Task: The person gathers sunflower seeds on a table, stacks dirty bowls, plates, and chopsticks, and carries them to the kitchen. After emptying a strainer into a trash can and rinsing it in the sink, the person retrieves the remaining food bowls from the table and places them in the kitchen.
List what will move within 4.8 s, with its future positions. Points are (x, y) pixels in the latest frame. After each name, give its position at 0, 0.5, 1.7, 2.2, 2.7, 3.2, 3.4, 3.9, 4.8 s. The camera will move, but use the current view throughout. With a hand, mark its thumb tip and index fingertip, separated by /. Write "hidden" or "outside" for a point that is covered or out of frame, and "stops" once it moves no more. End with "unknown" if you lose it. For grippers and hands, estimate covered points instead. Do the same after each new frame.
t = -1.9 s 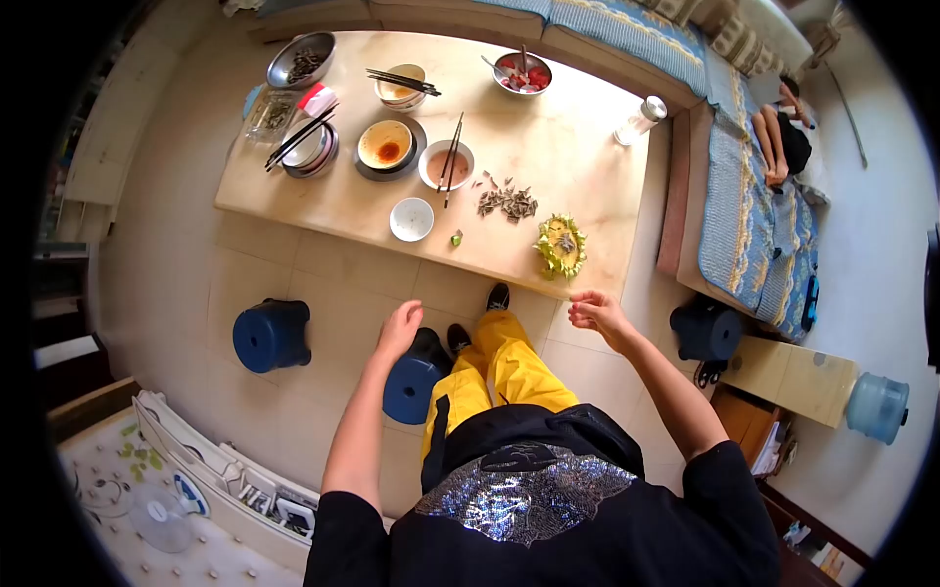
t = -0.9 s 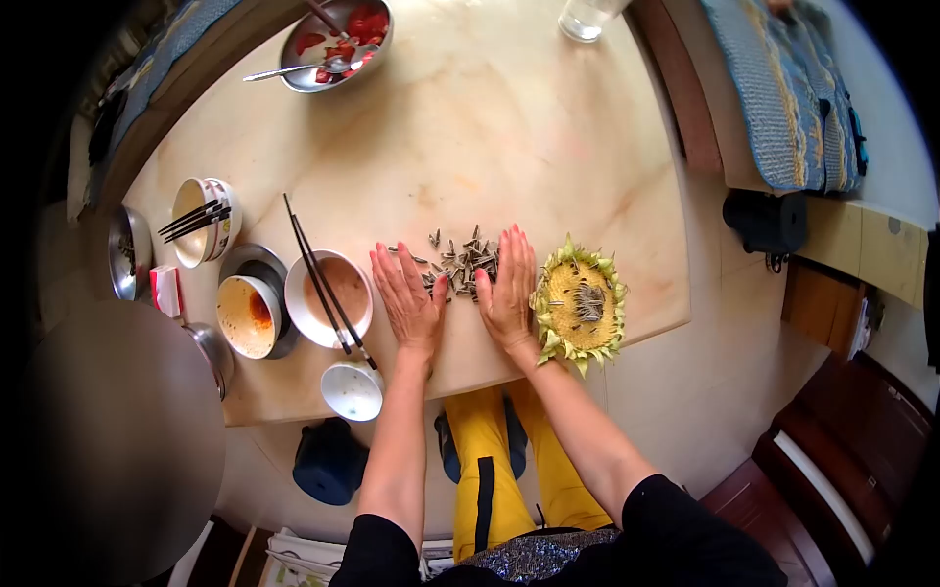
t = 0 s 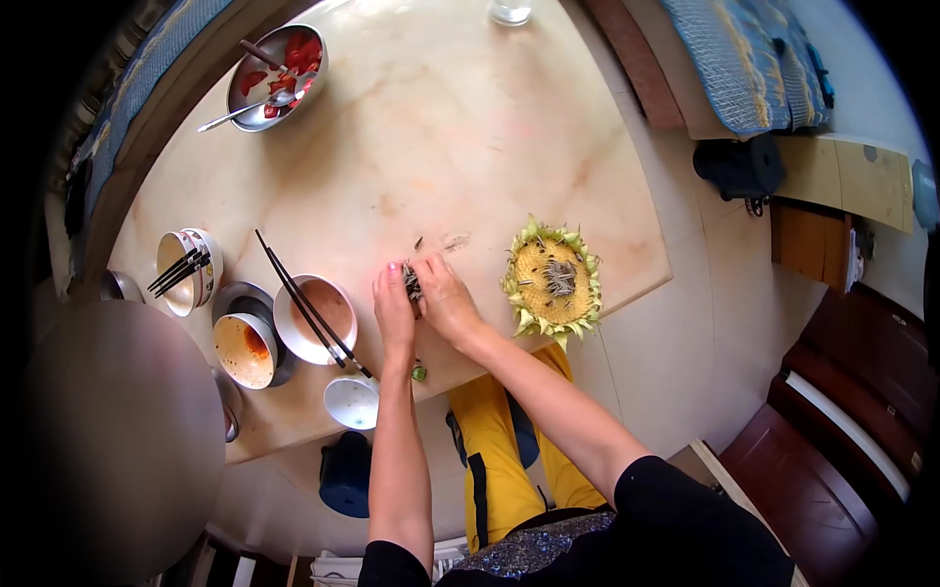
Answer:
sunflower head: (552, 280) (552, 280) (571, 283) (605, 266) (608, 265) (590, 265) (567, 266) (595, 271) (575, 281)
pile of sunflower seeds: (413, 283) (437, 309) (556, 284) (595, 261) (604, 256) (590, 258) (570, 256) (594, 264) (569, 284)
left hand: (395, 268)/(402, 262) (422, 274)/(432, 282) (494, 342)/(432, 313) (524, 273)/(497, 227) (519, 282)/(510, 263) (584, 275)/(563, 293) (618, 287)/(601, 291) (497, 283)/(479, 260) (575, 332)/(573, 329)
right hand: (425, 289)/(414, 265) (470, 358)/(456, 312) (601, 305)/(595, 289) (632, 290)/(620, 272) (640, 286)/(625, 273) (627, 287)/(616, 273) (605, 302)/(597, 292) (630, 292)/(623, 276) (613, 308)/(604, 289)

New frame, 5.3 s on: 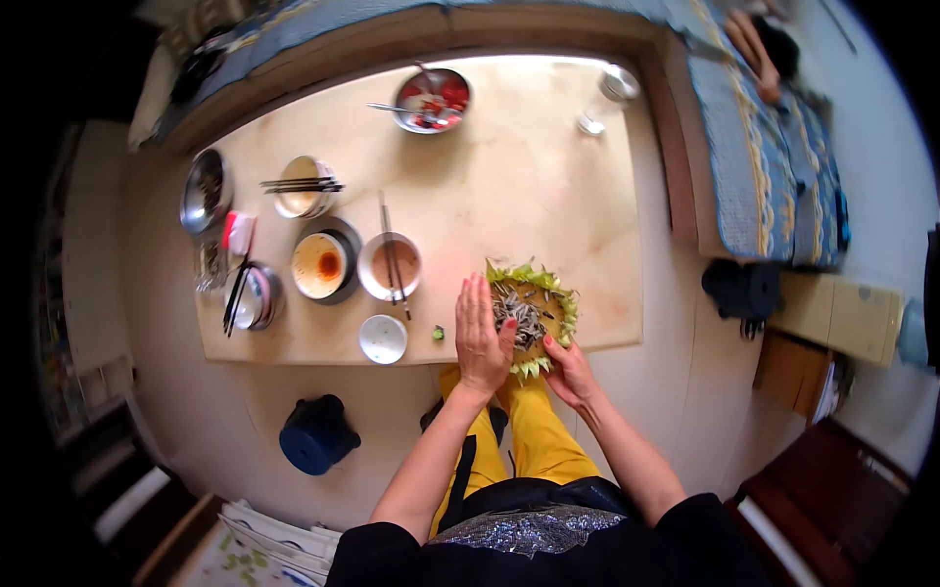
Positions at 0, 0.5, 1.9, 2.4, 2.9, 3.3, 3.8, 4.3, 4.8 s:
sunflower head: (530, 314) (373, 399) (198, 319) (210, 273) (213, 265) (213, 251) stops
pile of sunflower seeds: (519, 317) (351, 413) (188, 324) (200, 276) (202, 263) (203, 251) stops
bunch of black chopsticks: (235, 298) (235, 298) (235, 298) (235, 298) (235, 298) (235, 298) (235, 298) (257, 266) (231, 264)
left hand: (512, 317)/(479, 281) (342, 438)/(308, 409) (171, 325)/(177, 322) (180, 276)/(190, 275) (187, 278)/(191, 272) (186, 280)/(188, 274) (205, 299)/(212, 296) (237, 287)/(232, 277) (228, 259)/(231, 265)
right hand: (548, 340)/(545, 321) (385, 419)/(383, 400) (187, 314)/(196, 303) (203, 272)/(212, 260) (206, 271)/(219, 260) (192, 291)/(196, 281) (235, 328)/(237, 326) (279, 321)/(282, 317) (296, 177)/(300, 177)

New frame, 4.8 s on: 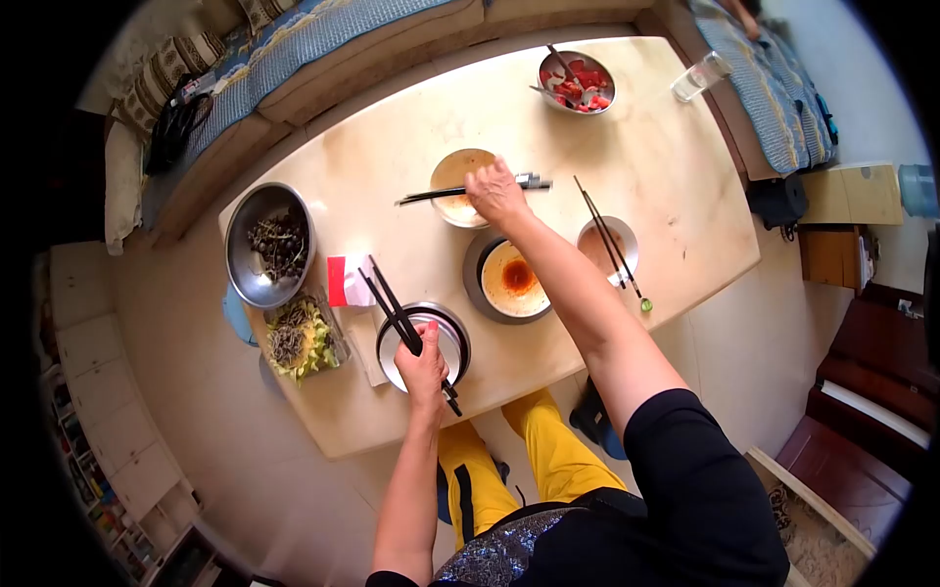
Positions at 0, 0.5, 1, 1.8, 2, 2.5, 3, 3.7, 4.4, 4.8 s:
bunch of black chopsticks: (410, 335) (488, 295) (507, 302) (413, 384) (386, 411) (397, 414) (398, 397) (396, 390) (420, 405) (419, 406)
several black chopsticks: (474, 189) (491, 306) hidden hidden hidden hidden hidden hidden hidden hidden
pair of black chopsticks: (607, 236) (607, 236) (489, 314) hidden hidden hidden hidden hidden hidden hidden
small white bowl: (611, 332) (611, 332) (611, 332) (605, 322) (607, 325) (497, 379) (423, 368) (419, 357) (417, 369) (416, 367)
left hand: (430, 323)/(432, 333) (505, 264)/(508, 284) (566, 290)/(557, 299) (459, 370)/(455, 386) (419, 399)/(410, 395) (402, 397)/(401, 393) (405, 393)/(406, 390) (402, 378)/(406, 380) (420, 384)/(426, 384) (420, 384)/(425, 384)
right hand: (476, 185)/(478, 185) (577, 274)/(582, 254) (562, 344)/(568, 341) (611, 337)/(612, 333) (609, 344)/(615, 332) (521, 386)/(516, 367) (444, 368)/(450, 348) (596, 305)/(600, 298) (559, 296)/(564, 276) (557, 295)/(562, 277)

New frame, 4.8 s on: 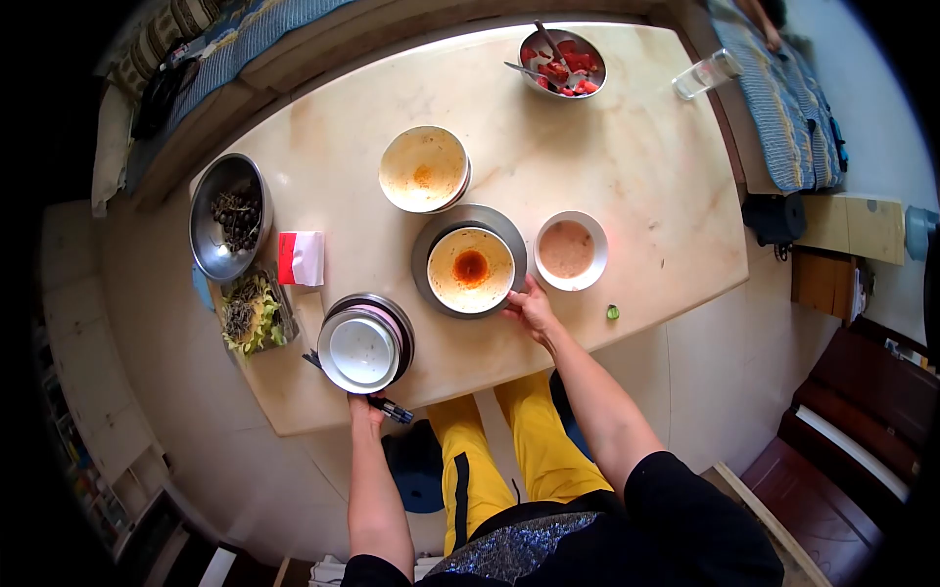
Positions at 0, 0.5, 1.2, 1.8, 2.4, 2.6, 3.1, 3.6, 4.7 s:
bunch of black chopsticks: (360, 389) (361, 393) (375, 521) outside outside outside outside outside outside
small white bowl: (360, 349) (359, 354) (348, 489) outside outside outside outside outside (201, 583)
stack of metal and ceramic bowls: (366, 343) (366, 347) (352, 480) outside outside outside outside outside (198, 582)
metal plate with sauce-stained bowl: (470, 263) (471, 285) (463, 379) (339, 506) (252, 541) (229, 544) (214, 555) (195, 557) (170, 549)
left hand: (357, 368)/(364, 369) (357, 373)/(364, 371) (359, 504)/(365, 503) outside outside outside outside outside (201, 586)/(200, 586)
right hand: (508, 290)/(518, 270) (506, 310)/(522, 289) (517, 401)/(511, 368) (372, 544)/(353, 524) (251, 561)/(242, 550) (221, 558)/(215, 550) (208, 565)/(205, 559) (187, 561)/(185, 557) (165, 551)/(164, 548)

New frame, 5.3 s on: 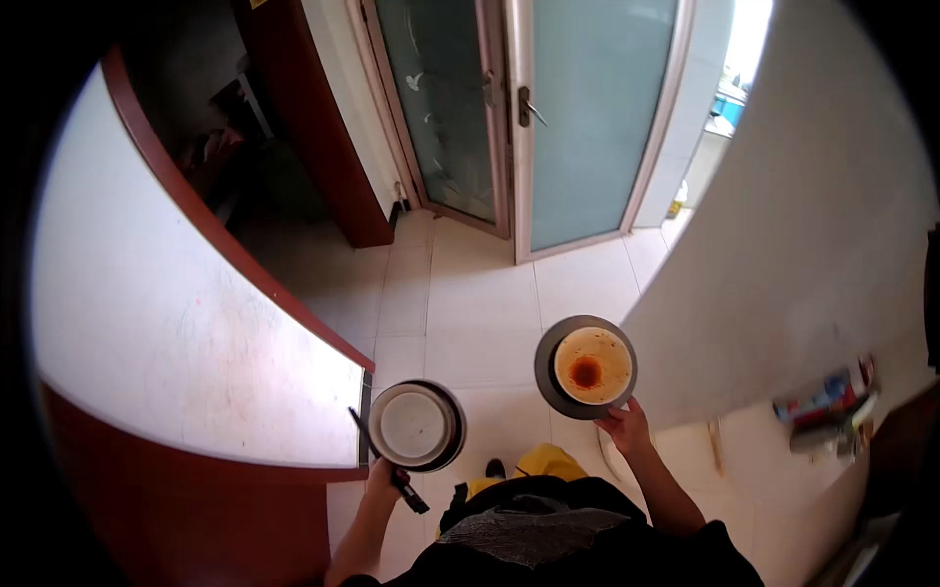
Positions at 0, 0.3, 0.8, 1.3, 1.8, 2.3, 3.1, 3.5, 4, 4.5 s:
bunch of black chopsticks: (388, 462) (450, 297) (548, 172) (638, 126) (701, 118) (745, 115) (778, 117) (765, 103) (750, 87) (725, 70)
small white bowl: (411, 424) (484, 266) (577, 164) (658, 131) (717, 125) (758, 124) (787, 122) (774, 106) (753, 85) (724, 65)
stack of metal and ceramic bowls: (417, 426) (486, 273) (576, 172) (657, 138) (715, 130) (756, 128) (786, 126) (772, 109) (752, 88) (724, 68)
metal plate with sauce-stained bowl: (586, 367) (597, 245) (636, 170) (707, 151) (762, 159) (793, 147) (819, 147) (801, 123) (773, 93) (737, 68)
left hand: (395, 450)/(394, 452) (457, 293)/(460, 292) (554, 172)/(557, 171) (643, 131)/(642, 130) (705, 123)/(705, 122) (746, 120)/(746, 119) (778, 120)/(779, 119) (766, 107)/(767, 107) (750, 91)/(751, 90) (726, 73)/(726, 72)
right hand: (612, 407)/(618, 389) (619, 283)/(623, 271) (645, 202)/(653, 201) (703, 172)/(710, 177) (757, 174)/(763, 179) (789, 158)/(794, 164) (820, 159)/(822, 161) (804, 135)/(805, 136) (781, 104)/(780, 103) (745, 76)/(743, 75)

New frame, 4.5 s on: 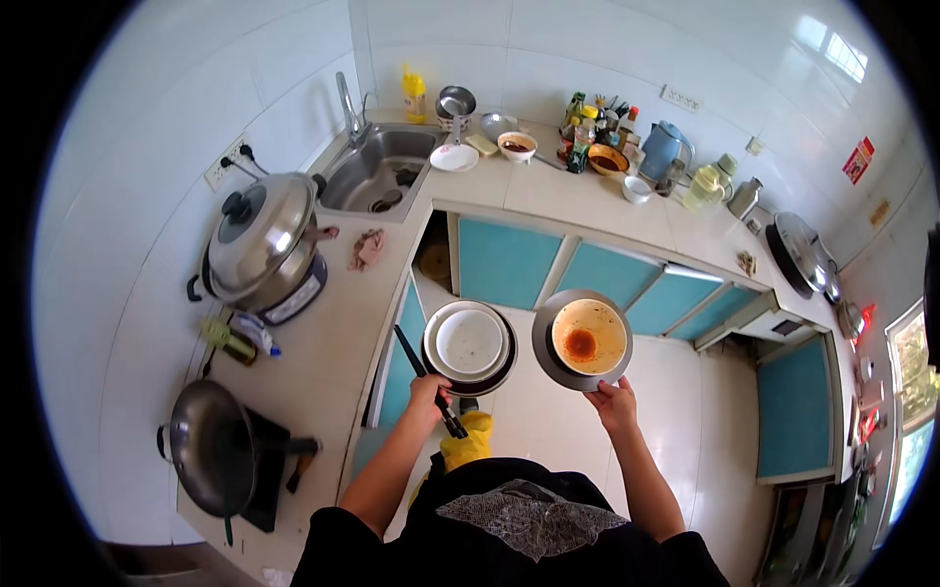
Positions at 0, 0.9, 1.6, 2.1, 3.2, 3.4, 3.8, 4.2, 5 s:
bunch of black chopsticks: (430, 382) (461, 198) (470, 174) (455, 190) (456, 184) (456, 184) (456, 184) (456, 184) hidden
small white bowl: (468, 340) (492, 171) (506, 157) (506, 157) (506, 157) (506, 157) (506, 157) (506, 157) hidden
stack of metal and ceramic bowls: (470, 348) (489, 179) (503, 169) (503, 169) (503, 169) (503, 169) (503, 169) (503, 169) hidden
metal plate with sauce-stained bowl: (583, 339) (552, 194) (553, 185) (553, 185) (553, 185) (553, 185) (553, 185) (553, 185) hidden
metal sink strainer: (382, 205) (382, 205) (382, 205) (382, 205) (382, 205) (387, 204) (385, 188) (430, 148) (643, 582)
left hand: (448, 382)/(440, 383) (474, 196)/(470, 195) (483, 167)/(475, 174) (466, 189)/(458, 196) (404, 204)/(398, 203) (396, 209)/(394, 210) (386, 190)/(387, 191) (435, 162)/(434, 155) (790, 555)/(794, 566)
right hand: (603, 385)/(608, 369) (567, 220)/(572, 216) (576, 205)/(581, 211) (495, 173)/(491, 171) (465, 184)/(463, 185) (466, 189)/(464, 190) (463, 182)/(460, 182) (450, 165)/(446, 136) (674, 578)/outside

